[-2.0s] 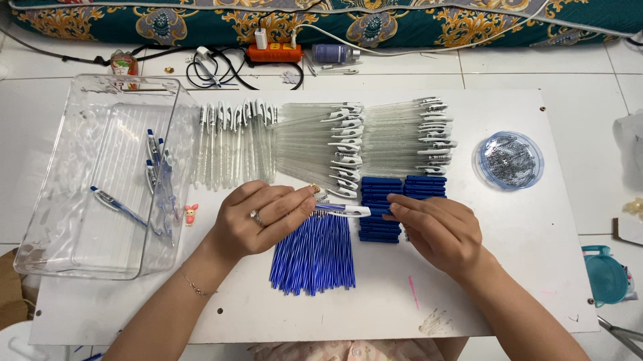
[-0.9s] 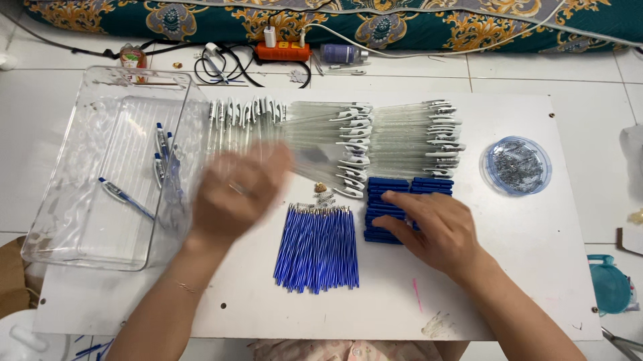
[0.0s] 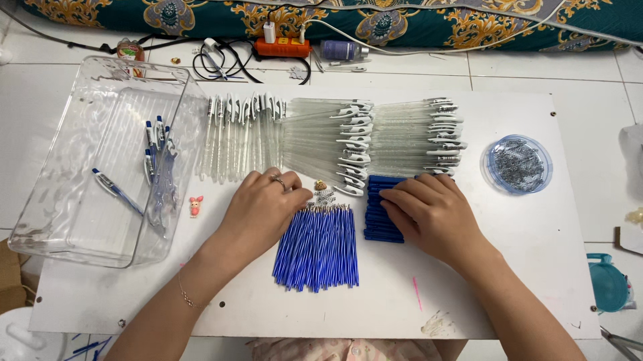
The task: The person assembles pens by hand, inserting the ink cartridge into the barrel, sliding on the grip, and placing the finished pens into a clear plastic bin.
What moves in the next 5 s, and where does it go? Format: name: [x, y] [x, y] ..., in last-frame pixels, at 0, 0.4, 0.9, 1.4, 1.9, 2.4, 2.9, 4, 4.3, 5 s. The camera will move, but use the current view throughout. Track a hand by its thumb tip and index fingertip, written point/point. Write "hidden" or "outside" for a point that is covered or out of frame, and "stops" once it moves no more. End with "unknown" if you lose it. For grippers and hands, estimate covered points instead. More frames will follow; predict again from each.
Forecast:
blue ink cartridge: hidden hidden [353, 246] [344, 253] [390, 234] [388, 231] [393, 234] [467, 199] [460, 200] [457, 198]
pile of blue ink cartridges: [316, 248] [316, 248] [316, 248] [316, 248] [316, 248] [316, 248] [316, 248] [323, 230] [321, 232] [318, 234]
small metal spring: hidden hidden hidden hidden [335, 210] [342, 216] [348, 217] [406, 187] [401, 191] [398, 192]
left hand: [304, 200]/[304, 201] [295, 198]/[297, 197] [285, 188]/[306, 187] [293, 192]/[310, 187] [319, 200]/[328, 204] [326, 210]/[335, 214] [328, 208]/[337, 211] [353, 293]/[366, 275] [347, 295]/[369, 276] [352, 284]/[366, 278]
right hand: [385, 200]/[382, 198] [360, 232]/[354, 232] [335, 273]/[326, 271] [355, 271]/[339, 274] [401, 238]/[405, 242] [400, 238]/[404, 242] [406, 240]/[410, 244] [459, 198]/[462, 201] [447, 199]/[455, 200] [443, 198]/[450, 197]

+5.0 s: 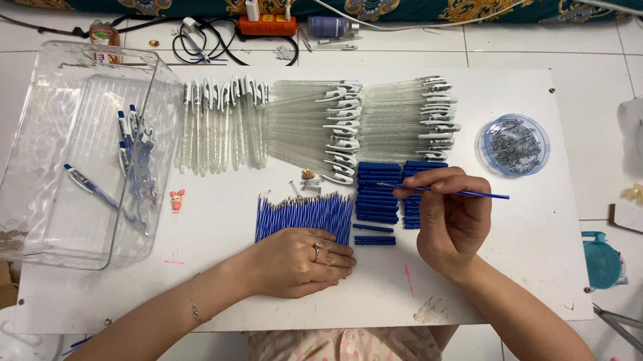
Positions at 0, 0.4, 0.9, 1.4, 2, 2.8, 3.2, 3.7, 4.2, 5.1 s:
clear pen barrel with white clip: hidden [247, 123] [247, 123] [248, 122] [333, 172] [287, 139] [301, 144] [322, 159] [332, 181] [338, 202]
blue ink cartridge: [447, 191] [447, 190] [444, 190] [434, 194] [469, 176] [283, 142] [296, 148] [312, 161] [321, 180] [330, 200]
dark blue pen grip piece: [375, 243] [375, 243] [375, 243] [375, 243] [375, 243] [372, 242] [372, 243] [374, 244] [407, 186] [394, 209]
pile of blue ink cartridges: [303, 229] [299, 229] [298, 243] stops
small metal spring: [385, 185] [385, 185] [382, 185] [377, 192] [406, 176] hidden hidden hidden hidden hidden
left hand: [339, 281]/[354, 273] [337, 283]/[350, 272] [249, 138]/[225, 147] [249, 144]/[235, 156] [292, 183]/[285, 182] [253, 168]/[269, 180] [263, 164]/[277, 176] [278, 171]/[288, 174] [291, 180]/[290, 177] [301, 196]/[295, 192]
right hand: [432, 190]/[440, 190] [432, 190]/[438, 190] [434, 191]/[436, 191] [424, 195]/[423, 194] [461, 179]/[466, 177] [369, 244]/[368, 240] [370, 242]/[377, 242] [369, 242]/[379, 241] [420, 178]/[416, 181] [397, 208]/[385, 215]

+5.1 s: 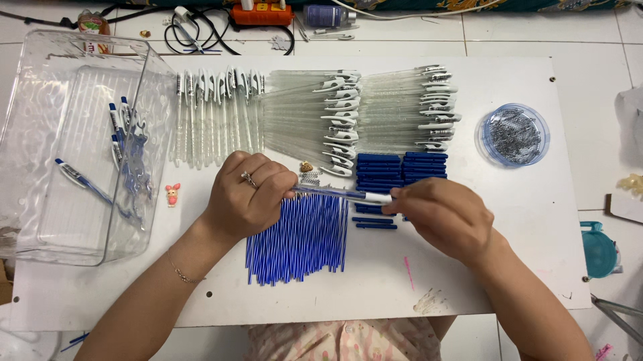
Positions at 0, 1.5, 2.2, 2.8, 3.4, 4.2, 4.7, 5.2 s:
clear pen barrel with white clip: [337, 194] [94, 187] stops
clear pen barrel with white clip: hidden hidden hidden hidden hidden [223, 119] [223, 112] [222, 86]
blue ink cartridge: [346, 231] [344, 232] [349, 234] [398, 216] [388, 220] [375, 225] [382, 216] [386, 213]
small metal spring: hidden hidden hidden [336, 193] [343, 208] [340, 218] [334, 214] [337, 213]
left hand: [299, 188]/[292, 184] [278, 173]/[280, 180] [275, 172]/[277, 175] [316, 194]/[331, 194] [325, 202]/[336, 205] [334, 217]/[346, 209] [256, 139]/[234, 148] [222, 125]/[212, 125]
right hand: [396, 199]/[384, 206] [347, 256]/[350, 259] [349, 252]/[349, 258] [431, 221]/[433, 219] [416, 229]/[416, 225] [376, 222]/[378, 224] [387, 212]/[384, 213] [393, 212]/[390, 209]

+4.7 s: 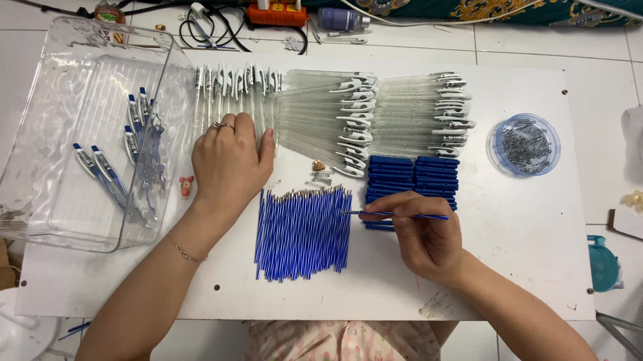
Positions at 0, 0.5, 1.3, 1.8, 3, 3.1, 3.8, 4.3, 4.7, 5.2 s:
clear pen barrel with white clip: [242, 105] [243, 80] [354, 172] [342, 161] [330, 152] [330, 154] [340, 172] [349, 187] [349, 199] [154, 52]
blue ink cartridge: [398, 215] [402, 211] [456, 174] [331, 161] [319, 152] [319, 153] [330, 171] [339, 186] [338, 196] hidden
dark blue pen grip piece: [384, 228] [384, 228] [384, 228] [385, 226] [418, 163] [417, 164] [404, 179] [401, 193] [400, 207] hidden
left hand: [270, 134]/[249, 142] [239, 118]/[229, 118] [303, 161]/[322, 160] [296, 158]/[308, 155] [275, 143]/[292, 148] [276, 144]/[292, 147] [290, 153]/[304, 159] [306, 167]/[314, 174] [307, 179]/[310, 182] [143, 96]/[147, 81]
right hand: [401, 212]/[398, 213] [406, 212]/[404, 210] [464, 177]/[461, 172] [386, 231]/[389, 230] [429, 168]/[423, 161] [438, 165]/[431, 162] [420, 176]/[416, 175] [406, 192]/[398, 189] [403, 208]/[399, 198] [391, 196]/[393, 188]

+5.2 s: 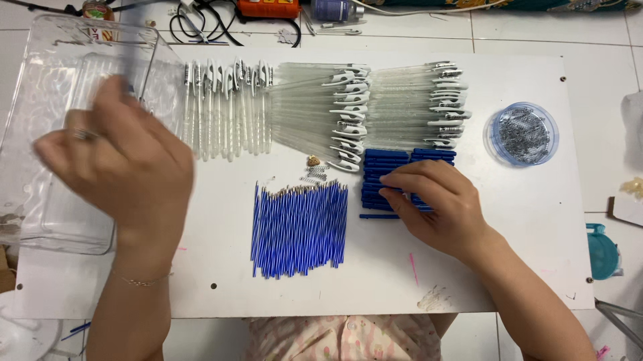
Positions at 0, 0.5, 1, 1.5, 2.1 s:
clear pen barrel with white clip: [133, 50] [126, 92] [121, 124] stops
blue ink cartridge: hidden [344, 223] [344, 223] [344, 223] [354, 234]
left hand: [123, 96]/[127, 80] [110, 141]/[84, 143] [294, 171]/[296, 177] [296, 170]/[295, 177] [294, 166]/[294, 170]
right hand: [384, 190]/[385, 183] [368, 204]/[365, 202] [365, 210]/[361, 212] [359, 249]/[355, 250] [357, 248]/[351, 251]

